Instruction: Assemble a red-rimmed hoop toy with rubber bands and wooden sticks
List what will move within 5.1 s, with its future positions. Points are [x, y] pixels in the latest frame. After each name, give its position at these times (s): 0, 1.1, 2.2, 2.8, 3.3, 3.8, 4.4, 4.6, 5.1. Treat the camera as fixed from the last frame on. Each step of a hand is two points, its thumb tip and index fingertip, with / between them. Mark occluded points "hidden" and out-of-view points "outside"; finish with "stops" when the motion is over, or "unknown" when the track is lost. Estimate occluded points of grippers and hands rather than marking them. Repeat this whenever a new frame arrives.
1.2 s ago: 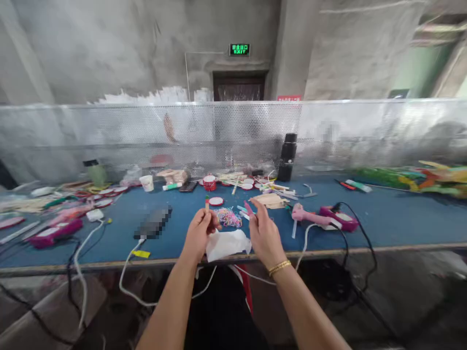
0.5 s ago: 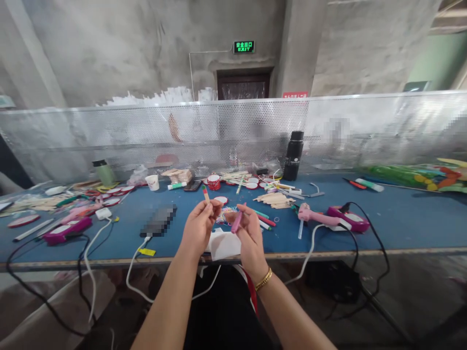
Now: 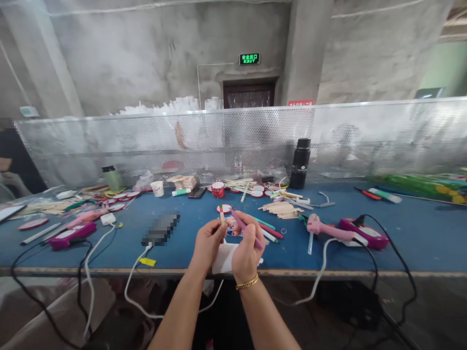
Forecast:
pink marker pen: [246, 228] [242, 232] [238, 234] stops
left hand: [231, 224]/[229, 231] [230, 223]/[227, 237] stops
right hand: [251, 224]/[239, 215] [236, 224]/[236, 226] [230, 225]/[230, 230] [234, 225]/[233, 229] [234, 225]/[233, 229] [232, 225]/[231, 229] stops

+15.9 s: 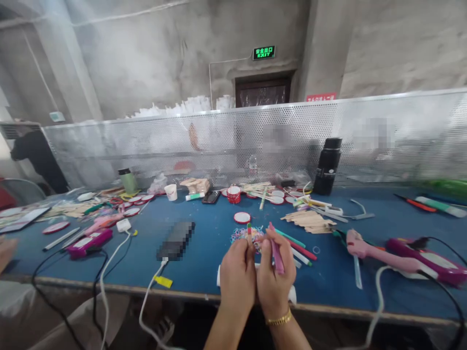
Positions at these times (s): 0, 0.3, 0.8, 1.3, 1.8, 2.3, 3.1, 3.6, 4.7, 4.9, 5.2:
pink marker pen: [276, 250] [275, 246] [286, 235] [291, 244] [279, 246] [285, 247] [262, 249] stops
wooden stick with green and red tip: [250, 239] [253, 237] [257, 236] [251, 230] [247, 234] [250, 228] [239, 236] stops
left hand: [249, 246]/[254, 258] [253, 247]/[259, 252] [264, 240]/[266, 251] [259, 232]/[262, 244] [255, 235]/[258, 249] [261, 233]/[262, 238] [246, 242]/[248, 250] stops
right hand: [266, 243]/[265, 235] [264, 242]/[265, 234] [274, 230]/[275, 222] [286, 233]/[279, 226] [272, 233]/[269, 238] [273, 233]/[273, 232] [255, 237]/[253, 243] stops

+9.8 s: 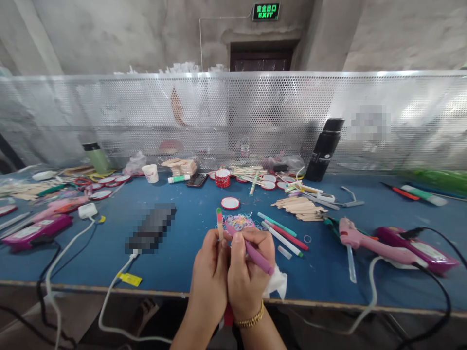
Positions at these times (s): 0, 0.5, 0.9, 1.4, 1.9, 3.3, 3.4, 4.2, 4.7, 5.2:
pink marker pen: [250, 250] [250, 250] [253, 250] [258, 244] [259, 247] [257, 250] [257, 248] [257, 246] [256, 245] [256, 249]
wooden stick with green and red tip: [220, 228] [221, 228] [224, 229] [221, 231] [233, 235] stops
left hand: [228, 237]/[231, 246] [229, 238]/[231, 249] [231, 239]/[233, 241] [234, 241]/[228, 246] [244, 247]/[235, 248] [244, 246]/[232, 258] [243, 247]/[232, 259] stops
right hand: [241, 235]/[239, 241] [242, 235]/[238, 240] [243, 237]/[242, 242] [245, 232]/[247, 239] [248, 234]/[247, 231] [243, 234]/[246, 244] [242, 233]/[245, 243] [244, 234]/[245, 241] [243, 233]/[244, 240] [241, 237]/[243, 246]

